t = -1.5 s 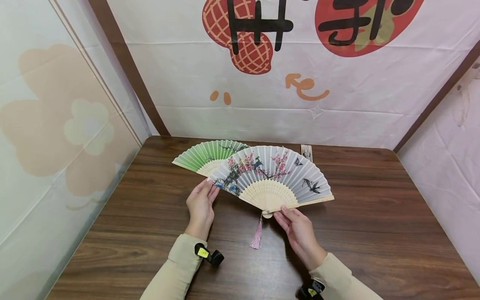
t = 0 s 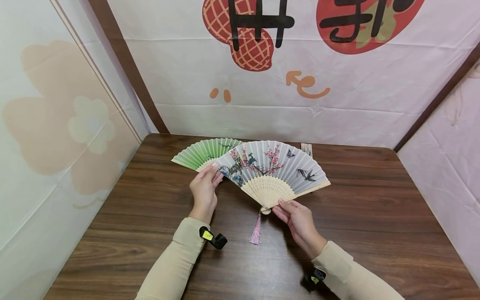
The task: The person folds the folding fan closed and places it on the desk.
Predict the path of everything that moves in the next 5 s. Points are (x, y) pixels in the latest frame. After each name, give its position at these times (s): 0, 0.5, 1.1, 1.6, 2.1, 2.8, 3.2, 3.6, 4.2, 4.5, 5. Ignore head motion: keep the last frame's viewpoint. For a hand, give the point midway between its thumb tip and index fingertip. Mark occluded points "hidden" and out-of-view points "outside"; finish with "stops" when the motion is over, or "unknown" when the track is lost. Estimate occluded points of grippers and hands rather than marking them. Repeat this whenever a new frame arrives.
grey floral folding fan with pink tassel: (269, 175) (268, 175) (267, 177) (266, 180) (265, 182) (263, 184) (263, 185) (262, 186) (261, 187) stops
left hand: (206, 165) (207, 163) (209, 163) (211, 163) (213, 163) (215, 163) (216, 164) (216, 163) (218, 162) stops
right hand: (270, 201) (268, 201) (266, 203) (264, 204) (264, 208) (262, 210) (260, 210) (259, 211) stops

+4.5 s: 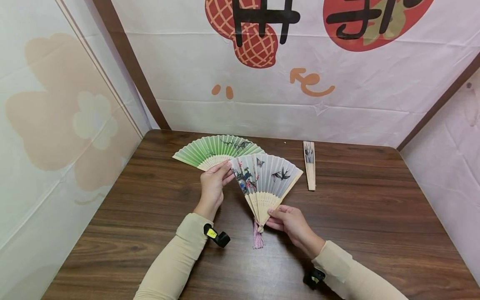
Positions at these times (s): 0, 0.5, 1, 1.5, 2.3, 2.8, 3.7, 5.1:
grey floral folding fan with pink tassel: (263, 188) (263, 190) (263, 192) (262, 194) (262, 196) (261, 197) stops
left hand: (220, 162) (223, 162) (225, 163) (225, 163) (227, 165) (229, 166) (233, 169) (242, 174)
right hand: (259, 211) (257, 213) (257, 214) (255, 217) (254, 219) (254, 221) (253, 225) (250, 223)

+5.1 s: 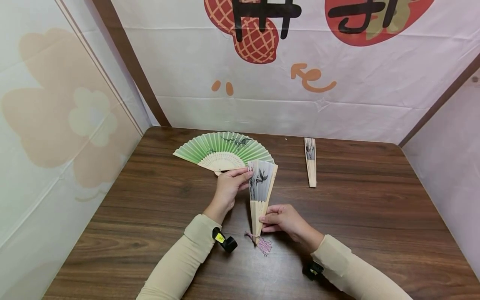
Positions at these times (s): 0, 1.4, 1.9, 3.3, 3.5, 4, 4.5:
grey floral folding fan with pink tassel: (260, 197) (259, 200) (259, 200) (255, 191) (256, 190) (267, 172) (278, 159)
left hand: (242, 172) (246, 173) (247, 173) (239, 164) (240, 163) (253, 171) (259, 178)
right hand: (250, 220) (249, 221) (248, 222) (250, 214) (250, 214) (256, 194) (265, 182)

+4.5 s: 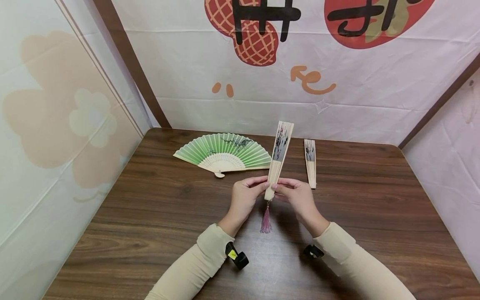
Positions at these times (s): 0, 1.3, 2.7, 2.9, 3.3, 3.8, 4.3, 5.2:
left hand: (259, 180) (273, 175) (270, 175) (270, 175) (268, 174) (246, 162) (214, 152) (174, 149)
right hand: (265, 183) (277, 171) (274, 173) (274, 175) (275, 171) (253, 169) (235, 172) (227, 172)

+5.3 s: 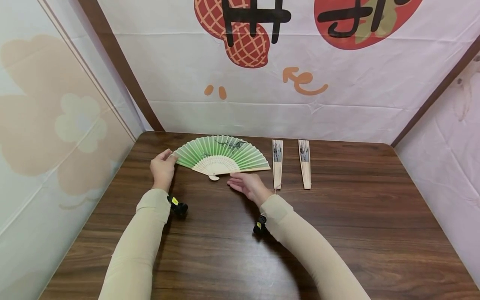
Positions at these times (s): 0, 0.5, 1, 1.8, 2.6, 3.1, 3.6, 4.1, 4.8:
left hand: (164, 152) (158, 154) (157, 156) (158, 156) (158, 157) (155, 158) (154, 159) (151, 158) (162, 153)

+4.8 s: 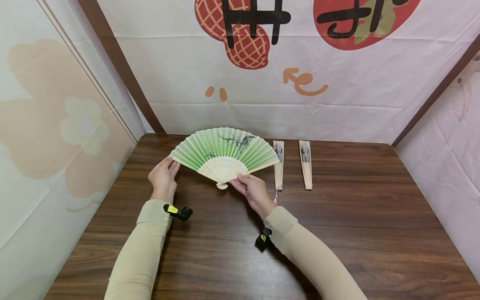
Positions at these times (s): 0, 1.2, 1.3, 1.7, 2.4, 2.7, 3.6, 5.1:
green folding fan: (224, 156) (227, 161) (227, 160) (231, 160) (232, 161) (233, 163) (234, 166) (234, 170)
left hand: (164, 154) (170, 155) (170, 154) (174, 155) (177, 156) (179, 156) (182, 155) (187, 157)
right hand: (229, 175) (230, 178) (230, 179) (233, 177) (234, 179) (234, 180) (235, 182) (233, 187)

